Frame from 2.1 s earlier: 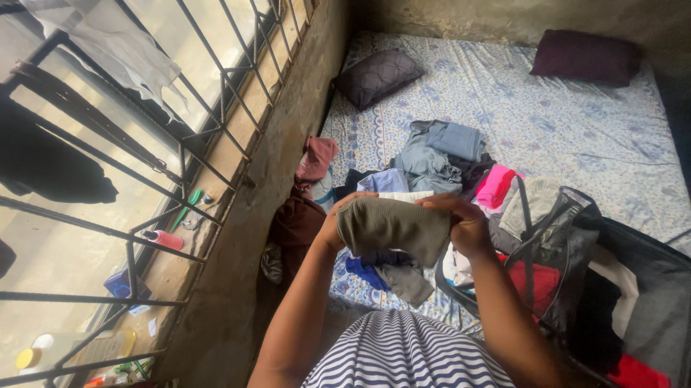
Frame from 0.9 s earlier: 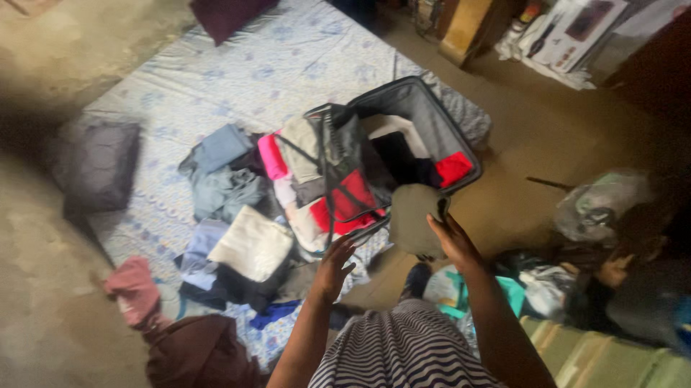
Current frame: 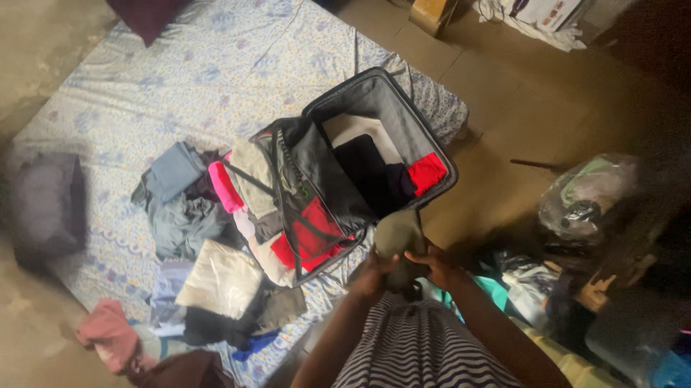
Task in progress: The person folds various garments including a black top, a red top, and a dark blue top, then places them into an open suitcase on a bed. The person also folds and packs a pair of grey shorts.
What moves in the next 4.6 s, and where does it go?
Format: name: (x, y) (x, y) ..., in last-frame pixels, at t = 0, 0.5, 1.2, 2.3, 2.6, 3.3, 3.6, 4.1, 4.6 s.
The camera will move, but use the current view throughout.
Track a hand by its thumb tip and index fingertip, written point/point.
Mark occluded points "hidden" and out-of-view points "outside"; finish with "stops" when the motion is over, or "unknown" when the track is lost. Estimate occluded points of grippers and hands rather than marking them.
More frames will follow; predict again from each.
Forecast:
olive green ribbed garment: (399, 246) (445, 170) (409, 118) (399, 121) (393, 132) (395, 125) (396, 131) (397, 137) (402, 136)
left hand: (393, 258)/(378, 244) (387, 220)/(375, 217) (420, 175)/(407, 173) (396, 137)/(381, 138) (390, 150)/(384, 145) (397, 149)/(377, 136) (396, 151)/(385, 139) (402, 161)/(391, 151) (405, 167)/(396, 156)
right hand: (408, 259)/(404, 240) (447, 179)/(448, 173) (415, 125)/(420, 122) (413, 136)/(411, 127) (408, 132)/(409, 132) (401, 141)/(400, 131) (395, 150)/(392, 139) (399, 157)/(396, 142) (411, 162)/(406, 147)

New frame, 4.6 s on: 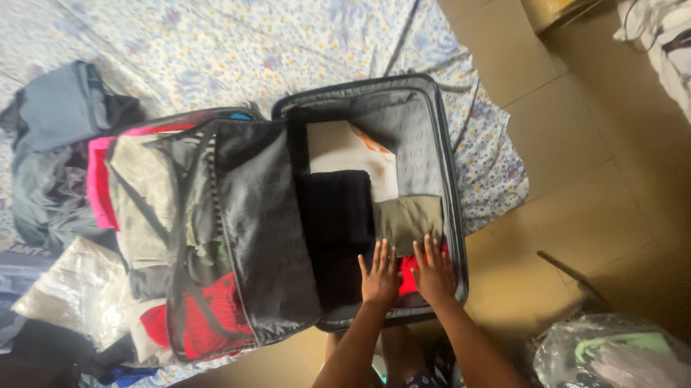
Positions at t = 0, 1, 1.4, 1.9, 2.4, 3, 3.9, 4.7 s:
left hand: (399, 274)/(392, 247) outside outside unknown
right hand: (412, 269)/(416, 240) (411, 375)/(392, 308) outside outside outside outside outside outside

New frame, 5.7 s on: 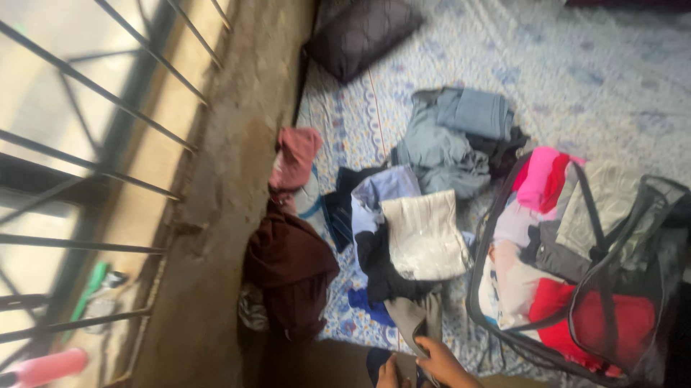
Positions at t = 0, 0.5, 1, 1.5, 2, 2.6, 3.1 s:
grey ribbed shorts: (416, 320) (427, 327) (443, 336) (498, 221) (465, 387) (447, 319) (396, 332)
right hand: (411, 357)/(411, 333) (468, 381)/(450, 353) outside/(512, 363) outside outside outside/(558, 370) (433, 354)/(439, 336)

